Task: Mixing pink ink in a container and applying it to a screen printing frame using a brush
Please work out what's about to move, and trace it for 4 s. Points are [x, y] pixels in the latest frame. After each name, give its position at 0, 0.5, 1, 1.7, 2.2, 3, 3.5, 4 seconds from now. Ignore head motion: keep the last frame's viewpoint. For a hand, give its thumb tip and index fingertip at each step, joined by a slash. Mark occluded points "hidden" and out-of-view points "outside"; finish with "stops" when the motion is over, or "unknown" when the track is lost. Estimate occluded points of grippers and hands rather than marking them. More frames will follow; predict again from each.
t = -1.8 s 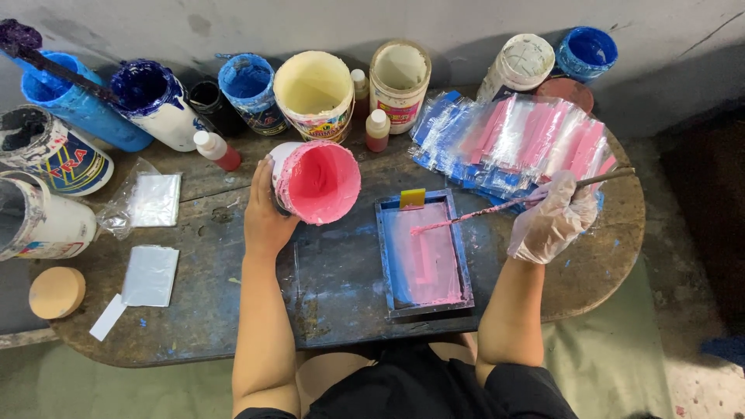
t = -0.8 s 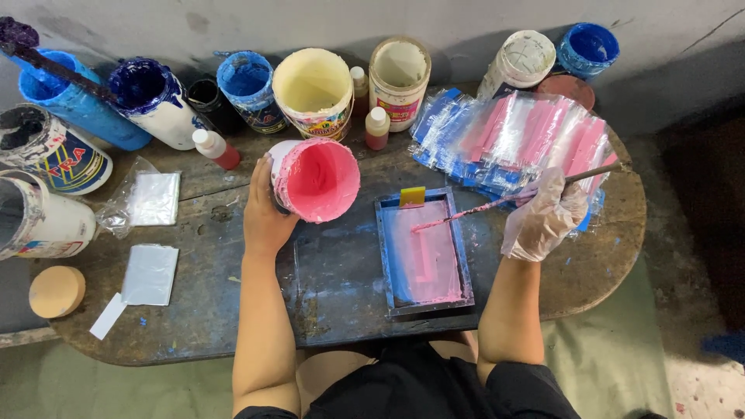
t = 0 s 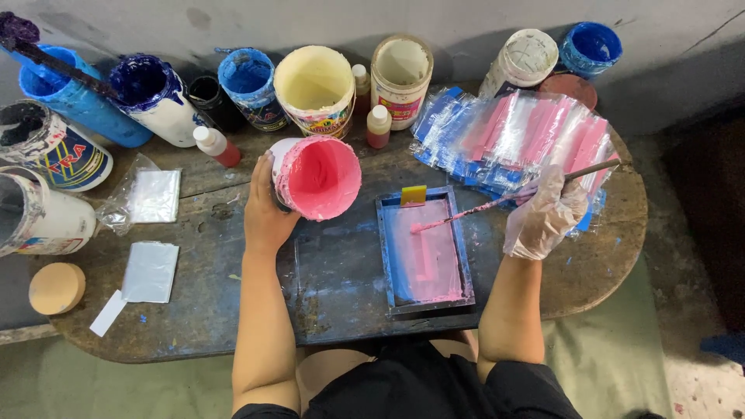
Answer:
pink ink bucket: [315, 178] [316, 178] [315, 179] [314, 179] [313, 179] [263, 165] [246, 152] [250, 152]
ink-coated stirring stick: [517, 196] [526, 197] [526, 196] [524, 196] [536, 203] [311, 163] [294, 136] [294, 136]
left hand: [314, 197]/[272, 158] [312, 198]/[273, 158] [312, 197]/[273, 159] [313, 197]/[271, 159] [312, 203]/[270, 158] [293, 200]/[236, 161] [283, 193]/[214, 168] [324, 262]/[294, 223]
right hand: [561, 163]/[583, 147] [558, 167]/[567, 162] [578, 199]/[574, 202] [588, 173]/[564, 186] [603, 188]/[551, 199] [309, 157]/[309, 155] [403, 187]/[403, 180] [420, 192]/[411, 180]

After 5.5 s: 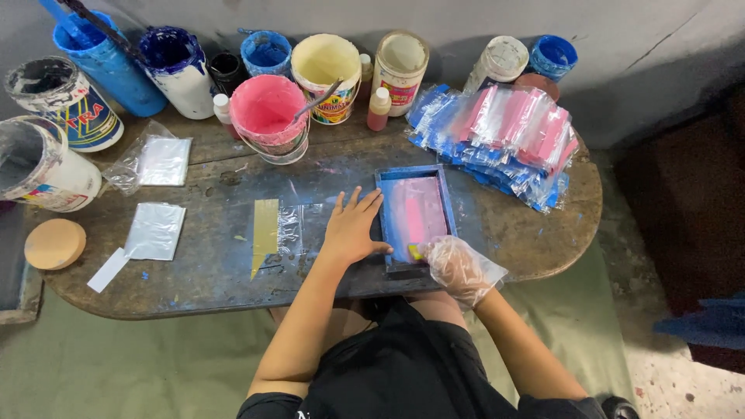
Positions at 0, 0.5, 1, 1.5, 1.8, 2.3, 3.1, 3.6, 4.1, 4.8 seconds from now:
blue screen printing frame: [417, 218] [417, 218] [417, 218] [417, 218] [417, 218] [417, 218] [413, 219] [415, 217] [428, 214] [439, 209]
yellow squeegee: [416, 251] [427, 199] [426, 209] [429, 232] [413, 178] [413, 162] stops
left hand: [393, 252]/[381, 199] [392, 251]/[380, 199] [392, 251]/[380, 199] [391, 251]/[380, 199] [390, 252]/[379, 200] [391, 253]/[379, 200] [373, 225]/[369, 196] stops
right hand: [431, 249]/[423, 248] [430, 202]/[430, 199] [435, 213]/[435, 214] [433, 227]/[420, 224] [421, 176]/[414, 169] [425, 164]/[420, 153] [414, 273]/[410, 260] [415, 273]/[416, 264] [434, 271]/[430, 261] [443, 267]/[436, 260]

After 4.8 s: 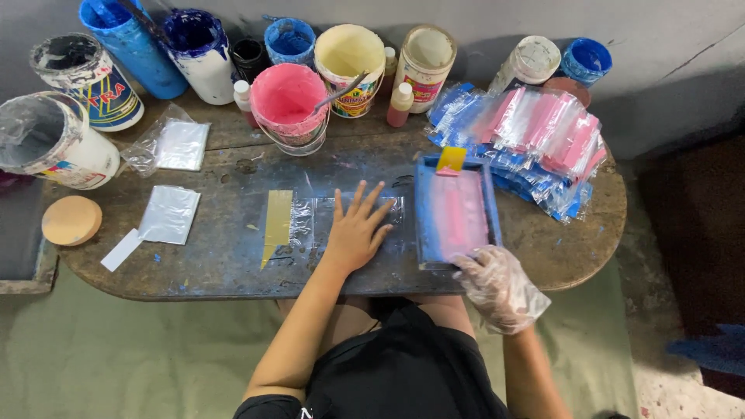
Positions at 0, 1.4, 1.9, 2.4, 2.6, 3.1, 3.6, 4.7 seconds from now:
blue screen printing frame: [459, 212] [391, 218] stops
yellow squeegee: [452, 161] [452, 161] [452, 161] [452, 161] [452, 161] [377, 174] [372, 200] [395, 189]
left hand: [392, 224]/[396, 201] [306, 216]/[309, 201] [305, 217]/[308, 200] [291, 220]/[295, 201] [316, 219]/[309, 198] [363, 251]/[358, 201] [364, 252]/[356, 200] [362, 207]/[361, 195]
right hand: [459, 272]/[452, 263] [392, 274]/[390, 269] [389, 274]/[391, 266] [411, 255]/[401, 250] [430, 240]/[417, 233] [395, 161]/[387, 155] [393, 205]/[394, 203] [409, 196]/[405, 190]

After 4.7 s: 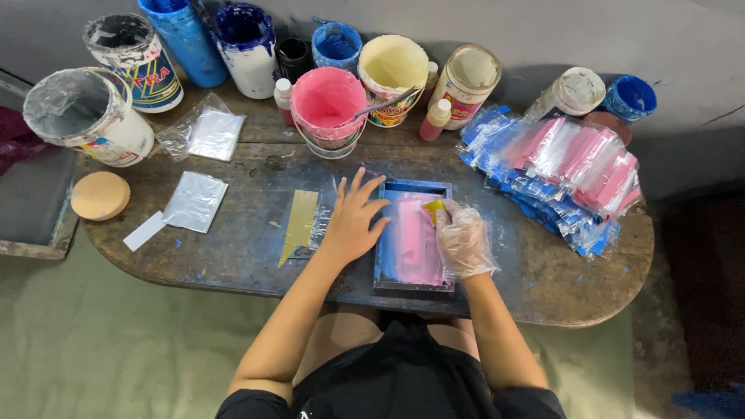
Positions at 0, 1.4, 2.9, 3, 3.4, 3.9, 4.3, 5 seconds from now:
yellow squeegee: [434, 209] [436, 206] [418, 203] [416, 205] [404, 238] [409, 279] [424, 208] [424, 186]
left hand: [387, 218]/[387, 206] [367, 196]/[365, 194] [387, 264]/[385, 198] stops
right hand: [436, 213]/[432, 206] [438, 210]/[438, 202] [428, 215]/[430, 207] [420, 210]/[422, 202] [428, 249]/[429, 238] [431, 270]/[426, 259] [427, 211]/[417, 203] [446, 226]/[446, 214]

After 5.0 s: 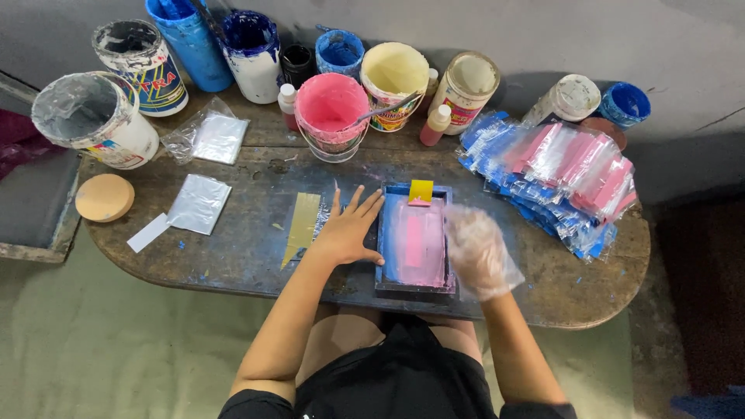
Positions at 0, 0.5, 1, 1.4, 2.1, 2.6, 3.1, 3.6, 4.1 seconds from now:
blue screen printing frame: [416, 239] [414, 237] [414, 236] [425, 227] [480, 216] [462, 217] [375, 225] stops
clear plastic bag: [325, 220] [325, 220] [325, 220] [325, 220] [373, 234] [372, 234] [414, 237] stops
left hand: [385, 264]/[382, 200] [373, 230]/[375, 204] [371, 233]/[375, 208] [374, 235]/[377, 209] [425, 278]/[427, 255] [410, 265]/[408, 240] [324, 234]/[325, 214] [315, 232]/[318, 212] [314, 232]/[318, 213]
right hand: [445, 228]/[444, 217] [407, 297]/[409, 280] [412, 295]/[411, 286] [426, 285]/[425, 276] [478, 275]/[476, 267] [459, 278]/[458, 268] [374, 285]/[372, 281] stops

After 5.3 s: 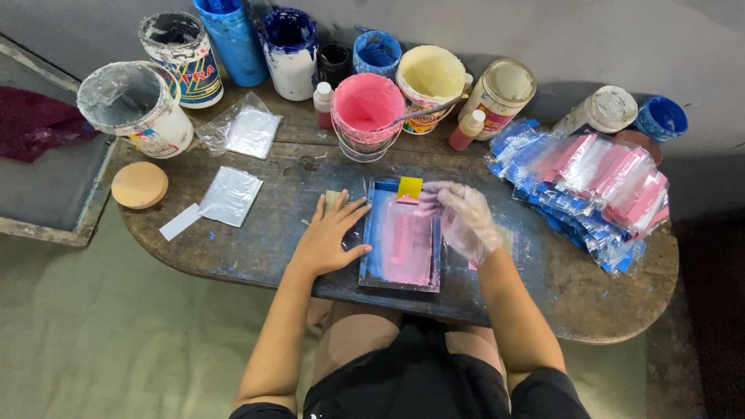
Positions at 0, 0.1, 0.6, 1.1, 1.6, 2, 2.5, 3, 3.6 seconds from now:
yellow squeegee: [410, 190] [410, 190] [408, 193] [405, 211] [402, 253] [416, 215] [414, 225] [400, 224] [398, 276]
right hand: [435, 192]/[424, 185] [433, 180]/[423, 176] [412, 190]/[413, 184] [409, 216]/[416, 212] [411, 255]/[409, 254] [420, 232]/[423, 228] [422, 249]/[424, 240] [406, 244]/[408, 234] [418, 281]/[421, 281]

